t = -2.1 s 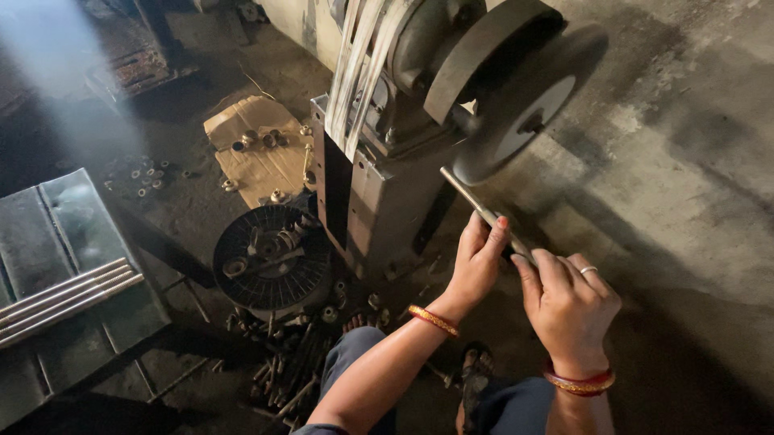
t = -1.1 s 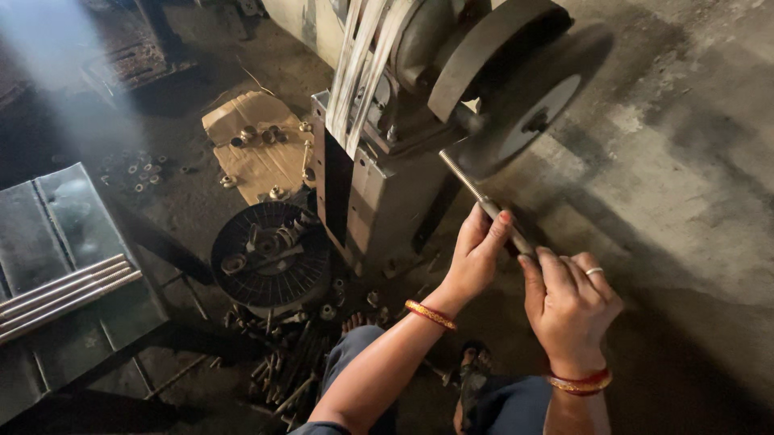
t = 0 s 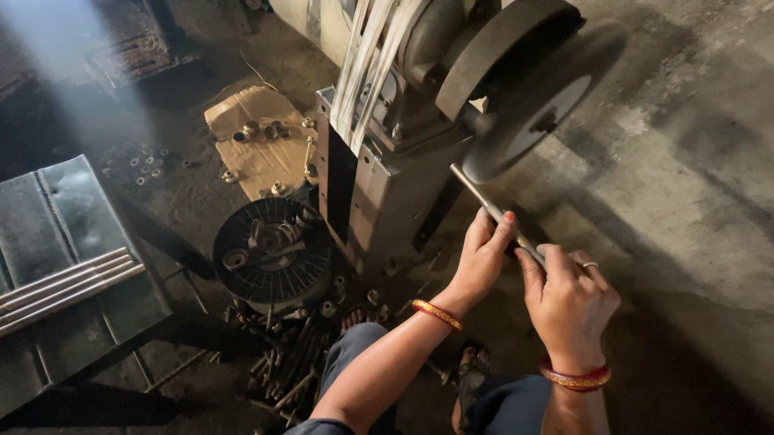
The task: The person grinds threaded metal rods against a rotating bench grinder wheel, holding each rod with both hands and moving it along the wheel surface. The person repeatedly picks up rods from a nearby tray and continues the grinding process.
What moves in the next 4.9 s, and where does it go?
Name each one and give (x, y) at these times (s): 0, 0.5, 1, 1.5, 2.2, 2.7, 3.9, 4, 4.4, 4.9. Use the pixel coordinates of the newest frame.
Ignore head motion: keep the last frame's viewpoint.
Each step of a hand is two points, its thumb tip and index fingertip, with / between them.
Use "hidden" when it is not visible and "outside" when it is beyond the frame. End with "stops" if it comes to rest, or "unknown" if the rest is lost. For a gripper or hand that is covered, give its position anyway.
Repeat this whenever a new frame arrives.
threaded metal rod: (513, 231) (516, 237) (520, 241) (507, 230) (512, 232) (515, 237) (511, 235) (511, 236) (519, 243) (519, 246)
left hand: (510, 215)/(510, 222) (518, 224)/(515, 227) (523, 226)/(519, 230) (514, 216)/(509, 221) (515, 219)/(509, 227) (518, 221)/(511, 228) (522, 224)/(513, 220) (523, 225)/(513, 223) (532, 235)/(523, 221) (530, 239)/(519, 234)
right hand: (520, 248)/(542, 254) (528, 259)/(545, 267) (533, 265)/(546, 264) (520, 259)/(541, 255) (524, 259)/(544, 260) (522, 262)/(541, 273) (525, 260)/(538, 259) (525, 261)/(540, 260) (530, 264)/(546, 271) (535, 270)/(549, 273)

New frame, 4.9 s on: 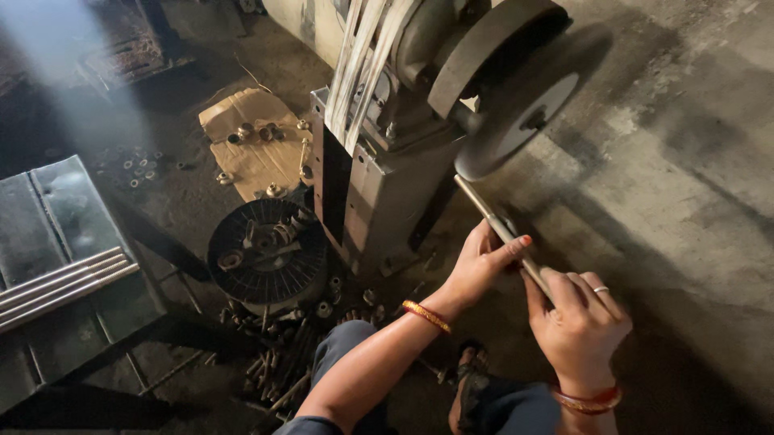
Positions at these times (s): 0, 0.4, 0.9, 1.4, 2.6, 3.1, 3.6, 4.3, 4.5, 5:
threaded metal rod: (515, 247) (507, 237) (518, 243) (514, 239) (498, 235) (495, 242) (493, 243) (493, 244) (492, 245) (497, 240)
left hand: (526, 239)/(515, 235) (518, 225)/(506, 225) (530, 233)/(517, 227) (527, 229)/(511, 221) (512, 227)/(505, 217) (506, 234)/(498, 227) (504, 235)/(497, 225) (504, 232)/(497, 227) (488, 218)/(492, 229) (499, 221)/(501, 232)
right hand: (531, 271)/(545, 274) (519, 258)/(532, 259) (530, 266)/(544, 265) (525, 262)/(544, 263) (512, 279)/(525, 279) (505, 287)/(517, 288) (505, 286)/(509, 291) (519, 281)/(501, 297) (521, 280)/(497, 296) (498, 287)/(508, 281)

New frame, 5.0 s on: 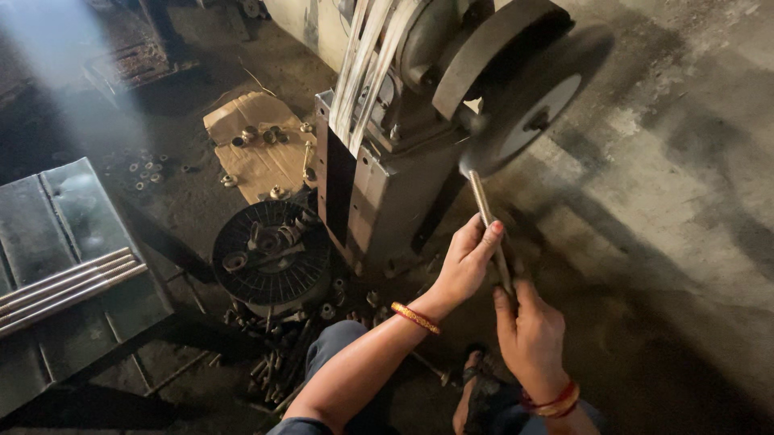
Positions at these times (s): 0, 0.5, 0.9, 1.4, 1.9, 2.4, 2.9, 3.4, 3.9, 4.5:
threaded metal rod: (496, 243) (491, 245) (489, 246) (489, 248) (488, 247) (493, 243) (490, 244) (489, 244) (483, 243) (416, 249)
left hand: (497, 224)/(500, 235) (492, 220)/(489, 237) (492, 221)/(486, 237) (493, 222)/(485, 238) (491, 221)/(486, 234) (495, 218)/(489, 232) (494, 220)/(484, 232) (493, 221)/(481, 234) (486, 217)/(475, 230) (434, 218)/(429, 240)
right hand: (496, 289)/(506, 282) (497, 288)/(506, 289) (497, 289)/(498, 294) (506, 284)/(504, 304) (510, 281)/(493, 298) (500, 291)/(512, 279) (499, 286)/(504, 298) (505, 286)/(495, 298) (500, 280)/(500, 299) (398, 286)/(396, 272)

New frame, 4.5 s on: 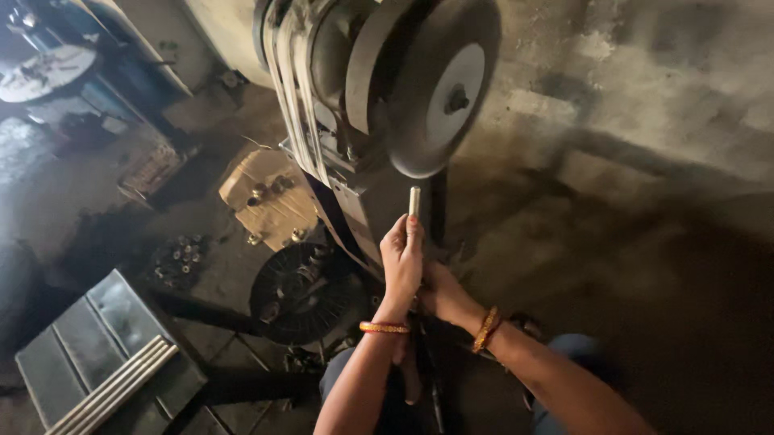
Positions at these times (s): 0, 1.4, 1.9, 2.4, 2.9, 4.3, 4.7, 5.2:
threaded metal rod: (414, 248) (398, 232) (400, 231) (401, 232) (401, 230) (423, 244) (413, 245) (465, 207)
left hand: (413, 215)/(418, 236) (406, 201)/(402, 222) (407, 202)/(404, 220) (410, 202)/(405, 221) (410, 200)/(406, 220) (406, 255)/(430, 258) (393, 204)/(411, 222) (435, 212)/(454, 207)
right hand: (413, 288)/(408, 274) (385, 275)/(383, 267) (378, 282)/(379, 278) (379, 282)/(379, 277) (381, 280)/(382, 273) (446, 248)/(436, 220) (412, 276)/(411, 255) (482, 223)/(487, 211)

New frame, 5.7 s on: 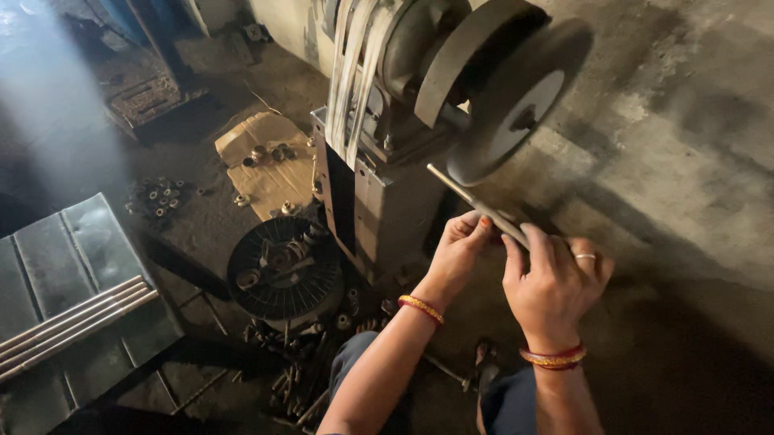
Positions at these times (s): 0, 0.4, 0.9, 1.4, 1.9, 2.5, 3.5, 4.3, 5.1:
threaded metal rod: (501, 222) (504, 225) (506, 225) (517, 236) (503, 226) stops
left hand: (488, 217)/(505, 221) (495, 219)/(510, 218) (500, 218)/(511, 218) (511, 230)/(522, 232) (496, 217)/(509, 222) (500, 222)/(512, 225) (503, 217)/(513, 225) (499, 211)/(509, 220) (500, 214)/(508, 218)
right hand: (510, 232)/(526, 227) (517, 238)/(531, 238) (517, 236)/(534, 243) (531, 250)/(545, 255) (510, 240)/(530, 241) (517, 244)/(534, 250) (516, 244)/(534, 250) (507, 247)/(531, 244) (513, 245)/(533, 246)

